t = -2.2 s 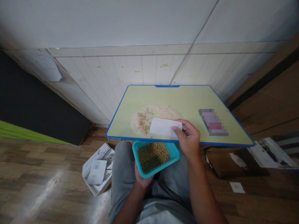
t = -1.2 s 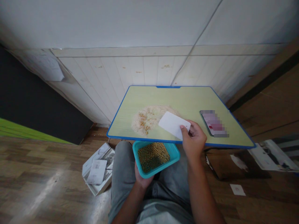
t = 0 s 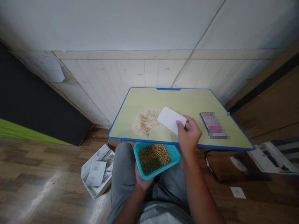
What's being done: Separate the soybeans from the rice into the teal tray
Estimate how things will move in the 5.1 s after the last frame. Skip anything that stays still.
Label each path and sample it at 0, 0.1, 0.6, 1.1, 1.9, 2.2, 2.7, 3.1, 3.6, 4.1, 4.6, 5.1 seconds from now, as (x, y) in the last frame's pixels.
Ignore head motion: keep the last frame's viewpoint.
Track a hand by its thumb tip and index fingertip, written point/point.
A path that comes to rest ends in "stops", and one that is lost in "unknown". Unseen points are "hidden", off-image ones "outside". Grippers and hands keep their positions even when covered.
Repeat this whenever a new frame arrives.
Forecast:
white flat scraper: (171, 120) (169, 122) (166, 103) (161, 109) (163, 114) (162, 116) (160, 108) (158, 113) (158, 117) (155, 118) (156, 120) (156, 122)
left hand: (142, 159)/(145, 153) (142, 159)/(146, 152) (142, 158)/(146, 152) (146, 159)/(149, 155) (145, 157)/(150, 152) (145, 155)/(153, 148) (145, 154)/(152, 149) (145, 159)/(149, 151) (145, 157)/(149, 153) (147, 155)/(152, 150) (145, 156)/(150, 153) (144, 158)/(149, 152)
right hand: (177, 122)/(179, 118) (176, 122)/(176, 118) (171, 102)/(169, 98) (167, 107)/(165, 103) (168, 110)/(166, 105) (167, 111)/(165, 107) (165, 107)/(163, 103) (163, 110)/(161, 106) (161, 113)/(160, 109) (159, 114)/(158, 110) (158, 115)/(159, 112) (158, 117)/(159, 114)

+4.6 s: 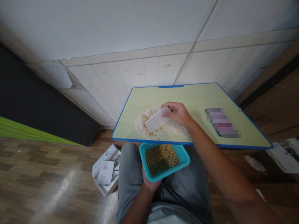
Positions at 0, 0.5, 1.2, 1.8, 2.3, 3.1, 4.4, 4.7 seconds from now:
white flat scraper: (157, 119) (158, 122) (159, 123) (169, 124) (168, 126) (168, 128) (174, 125) (173, 126)
right hand: (160, 115)/(160, 111) (160, 116)/(160, 113) (161, 118)/(161, 114) (174, 121)/(174, 117) (174, 123)/(174, 119) (173, 124)/(173, 120) (179, 121)/(180, 118) (178, 121)/(179, 119)

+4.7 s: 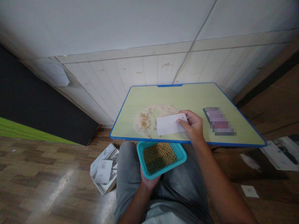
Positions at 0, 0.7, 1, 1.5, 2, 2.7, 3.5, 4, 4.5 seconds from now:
white flat scraper: (171, 124) (171, 125) (171, 125) (171, 125) (171, 126) (167, 127) (163, 126) (162, 128) (164, 127)
right hand: (177, 120)/(177, 117) (176, 121)/(177, 118) (176, 121)/(176, 118) (176, 121)/(176, 118) (177, 121)/(176, 118) (172, 123)/(172, 119) (168, 124)/(168, 120) (166, 126)/(166, 122) (170, 125)/(171, 121)

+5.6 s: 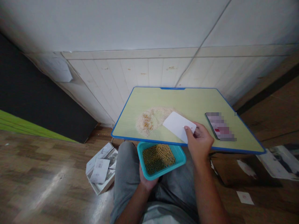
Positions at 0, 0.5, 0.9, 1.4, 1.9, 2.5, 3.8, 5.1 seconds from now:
white flat scraper: (179, 126) (181, 124) (179, 126) (179, 127) (178, 128) (176, 130) (174, 131) (174, 131)
right hand: (185, 126)/(188, 124) (186, 124)/(189, 121) (185, 126)/(187, 123) (185, 127)/(186, 124) (185, 128)/(187, 125) (182, 129)/(184, 126) (181, 131)/(182, 128) (180, 131)/(181, 128)

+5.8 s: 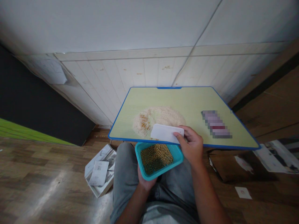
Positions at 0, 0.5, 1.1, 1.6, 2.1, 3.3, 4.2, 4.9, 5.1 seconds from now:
white flat scraper: (167, 133) (170, 130) (160, 131) (172, 123) (160, 116) (159, 123) (162, 125) stops
right hand: (174, 132)/(174, 130) (177, 130)/(178, 128) (167, 131)/(167, 127) (177, 123)/(179, 121) (167, 115)/(166, 112) (165, 119)/(164, 117) (167, 120)/(167, 117) stops

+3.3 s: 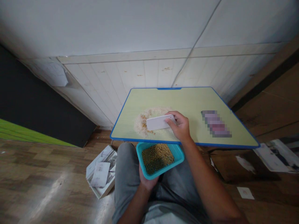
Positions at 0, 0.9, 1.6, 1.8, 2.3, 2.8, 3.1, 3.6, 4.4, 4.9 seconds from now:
white flat scraper: (160, 123) (163, 125) (163, 126) (164, 127) (166, 128) (172, 125) (180, 133) (169, 133) (162, 134) (174, 126)
right hand: (165, 119)/(164, 117) (168, 120)/(167, 117) (168, 121)/(167, 119) (169, 121)/(168, 119) (171, 122)/(171, 120) (177, 121)/(177, 118) (186, 129)/(186, 127) (176, 129)/(175, 127) (169, 132)/(169, 129) (180, 126)/(182, 124)

